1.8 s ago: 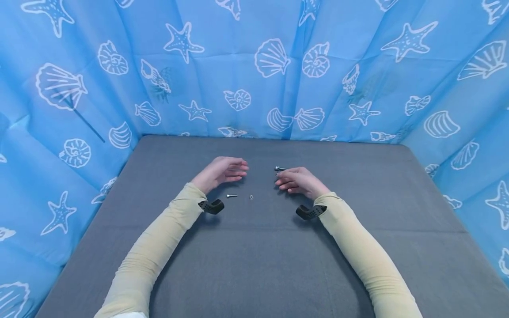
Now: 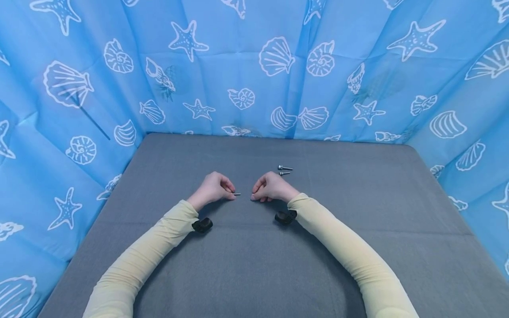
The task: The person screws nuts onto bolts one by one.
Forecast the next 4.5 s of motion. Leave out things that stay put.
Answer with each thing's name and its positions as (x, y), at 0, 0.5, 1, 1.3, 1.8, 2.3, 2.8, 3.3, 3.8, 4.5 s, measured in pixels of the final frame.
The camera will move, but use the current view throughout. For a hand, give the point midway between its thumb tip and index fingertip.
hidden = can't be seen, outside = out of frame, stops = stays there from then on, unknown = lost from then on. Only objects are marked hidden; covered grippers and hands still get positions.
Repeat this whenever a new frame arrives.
small silver bolt: (236, 193) (235, 194) (242, 187) (250, 183) (263, 181) (268, 179) (271, 178) stops
small silver nut: (253, 195) (253, 196) (257, 188) (261, 183) (268, 181) (272, 179) (273, 177) stops
left hand: (240, 195) (239, 193) (246, 188) (253, 183) (263, 180) (268, 179) (273, 179) stops
right hand: (258, 196) (259, 196) (262, 188) (267, 182) (273, 182) (277, 179) (280, 176) stops

